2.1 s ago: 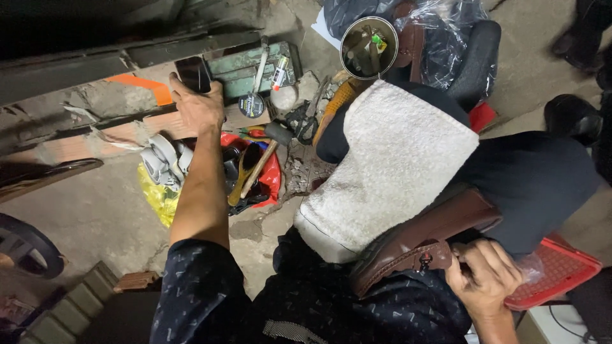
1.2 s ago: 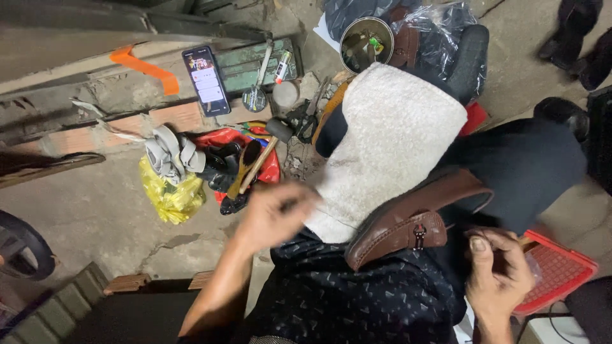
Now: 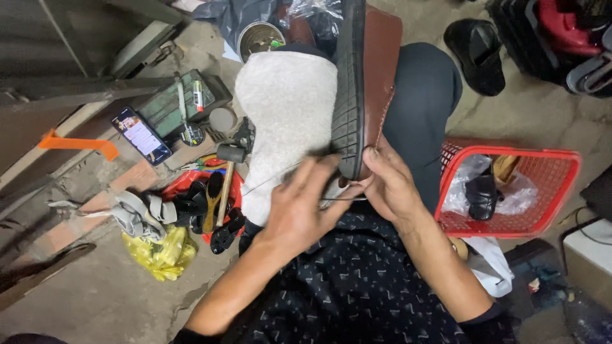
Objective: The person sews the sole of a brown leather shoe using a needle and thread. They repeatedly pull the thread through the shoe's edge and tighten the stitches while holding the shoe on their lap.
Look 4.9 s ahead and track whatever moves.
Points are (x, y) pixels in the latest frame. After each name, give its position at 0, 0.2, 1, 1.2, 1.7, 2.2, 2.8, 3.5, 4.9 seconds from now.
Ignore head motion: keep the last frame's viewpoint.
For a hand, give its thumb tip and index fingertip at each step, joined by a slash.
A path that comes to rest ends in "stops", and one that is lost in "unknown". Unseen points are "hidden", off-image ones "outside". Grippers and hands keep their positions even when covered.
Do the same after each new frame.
brown leather loafer: (368, 86) (367, 87) (361, 82) (360, 81) (356, 83) (356, 89) (361, 99) (361, 78) (342, 167)
stitching needle (awl): (337, 199) (301, 150) (360, 157) (360, 156) (340, 157) (330, 160) (329, 164) hidden hidden
black sewing thread: (273, 178) (327, 161) (333, 159) stops
left hand: (355, 187)/(339, 159) (303, 173)/(305, 152) (338, 189)/(353, 167) (341, 187)/(356, 165) (320, 187)/(336, 166) (310, 187)/(327, 168) (309, 187)/(332, 164) (318, 168)/(337, 149) (253, 207)/(265, 193)
right hand: (366, 148)/(353, 124) (377, 147)/(355, 127) (386, 119)/(352, 123) (384, 121)/(351, 124) (371, 131)/(354, 110) (359, 142)/(352, 120) (348, 153)/(341, 123) (338, 144)/(337, 116) (429, 147)/(424, 140)

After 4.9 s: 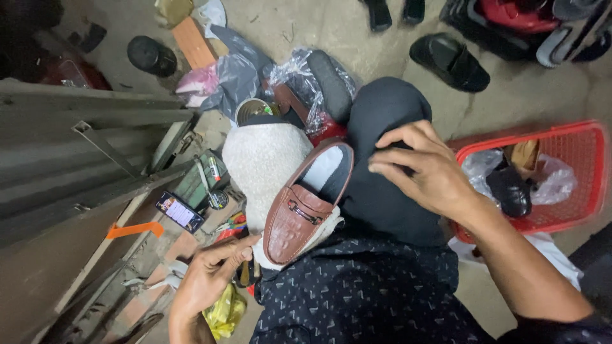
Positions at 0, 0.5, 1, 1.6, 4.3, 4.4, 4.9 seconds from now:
brown leather loafer: (306, 203) (307, 206) (324, 221) (327, 217) (332, 215) (337, 215) (338, 215)
left hand: (248, 251)/(260, 238) (250, 251)/(267, 234) (255, 251)/(272, 239) (251, 243)/(277, 239) (287, 246)/(268, 255) (276, 249)/(275, 243) (274, 253)/(267, 249)
right hand: (375, 168)/(370, 162) (334, 182)/(324, 180) (319, 231)/(309, 232) (314, 229)/(305, 226) (335, 228)/(319, 227) (351, 219)/(339, 212) (347, 224)/(334, 219)

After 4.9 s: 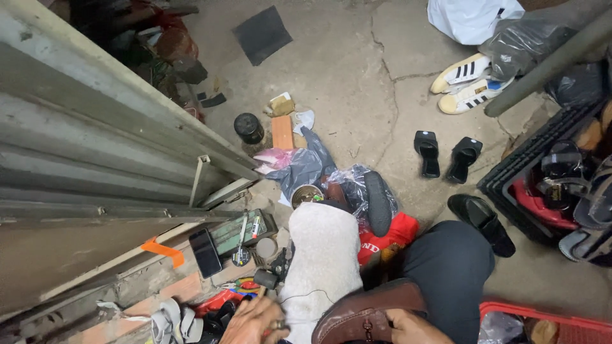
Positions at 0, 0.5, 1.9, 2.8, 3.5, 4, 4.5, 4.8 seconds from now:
brown leather loafer: (365, 315) (368, 314) (373, 317) (373, 266) (378, 258) (358, 281) (342, 262) (361, 282)
stitching needle (awl): hidden hidden (303, 337) (342, 331) hidden hidden hidden hidden
left hand: (287, 330)/(281, 323) (303, 320)/(304, 317) outside/(314, 332) (363, 323)/(342, 312) (342, 312)/(351, 311) (323, 301)/(317, 304) (300, 291)/(294, 306) (320, 293)/(321, 278)
right hand: (370, 328)/(356, 319) (367, 326)/(354, 321) (379, 326)/(372, 322) (363, 300)/(388, 271) (363, 296)/(384, 258) (414, 290)/(419, 275) (385, 321)/(375, 322) (491, 304)/(463, 330)

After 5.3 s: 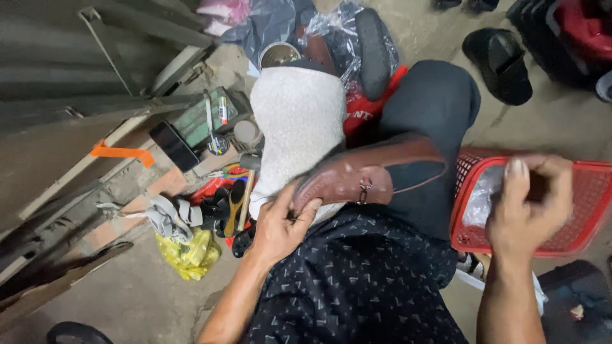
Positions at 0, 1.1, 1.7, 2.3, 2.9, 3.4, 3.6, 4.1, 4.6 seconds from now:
brown leather loafer: (363, 177) (366, 173) (368, 173) (365, 174) (365, 194) (370, 178) (378, 179) (359, 184) (359, 184)
stitching needle (awl): hidden (294, 219) (304, 231) (303, 232) hidden hidden hidden hidden hidden
left hand: (316, 204)/(308, 178) (277, 248)/(280, 216) (274, 252)/(295, 233) (275, 249)/(296, 234) (273, 247)/(300, 232) (278, 262)/(273, 277) (277, 243)/(314, 226) (260, 236)/(287, 230) (268, 231)/(294, 217)
right hand: (522, 161)/(521, 170) (370, 186)/(367, 185) (366, 186)/(360, 184) (363, 186)/(359, 189) (347, 231)/(326, 222) (339, 210)/(323, 214) (338, 210)/(328, 213) (458, 185)/(444, 186) (401, 208)/(401, 196)

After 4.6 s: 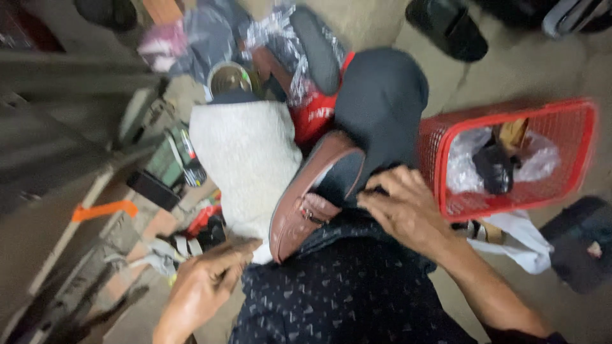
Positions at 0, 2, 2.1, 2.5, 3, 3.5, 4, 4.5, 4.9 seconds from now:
brown leather loafer: (314, 196) (306, 209) (307, 204) (309, 206) (306, 199) (306, 202) (301, 202) (296, 206) (297, 207)
stitching needle (awl): hidden hidden hidden hidden (234, 238) (227, 240) (238, 243) (220, 249) hidden
right hand: (362, 209)/(358, 197) (304, 224)/(297, 218) (313, 210)/(304, 211) (317, 204)/(320, 211) (333, 200)/(323, 196) (330, 199)/(326, 196) (328, 201)/(326, 199) (329, 205)/(324, 197) (329, 196)/(328, 197)

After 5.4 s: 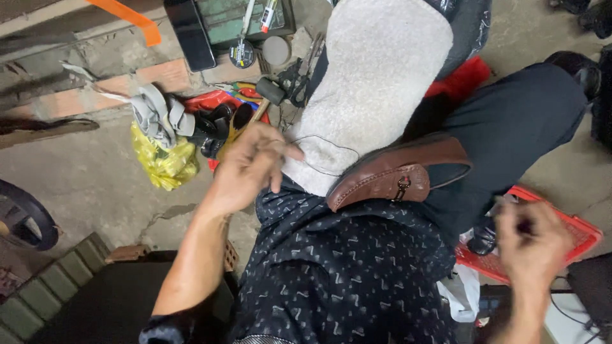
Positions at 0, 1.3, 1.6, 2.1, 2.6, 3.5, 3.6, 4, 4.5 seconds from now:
brown leather loafer: (400, 174) (405, 178) (406, 190) (412, 198) (412, 195) (411, 190) (413, 191) (411, 191) (400, 182)
black sewing thread: (330, 145) (325, 150) (333, 154) (339, 167) (336, 163) (359, 183) (351, 173) (334, 157) (310, 181)
left hand: (276, 148)/(285, 147) (333, 231)/(300, 247) (318, 207)/(295, 224) (352, 203)/(378, 203) (327, 203)/(331, 201) (321, 169)/(367, 158) (322, 163)/(338, 152) (336, 188)/(368, 176) (108, 159)/(101, 179)
right hand: (504, 203)/(509, 221) (329, 220)/(343, 189) (335, 229)/(381, 175) (340, 235)/(407, 191) (339, 233)/(405, 188) (332, 234)/(401, 186) (333, 233)/(405, 188) (332, 235)/(402, 188) (434, 196)/(443, 180)

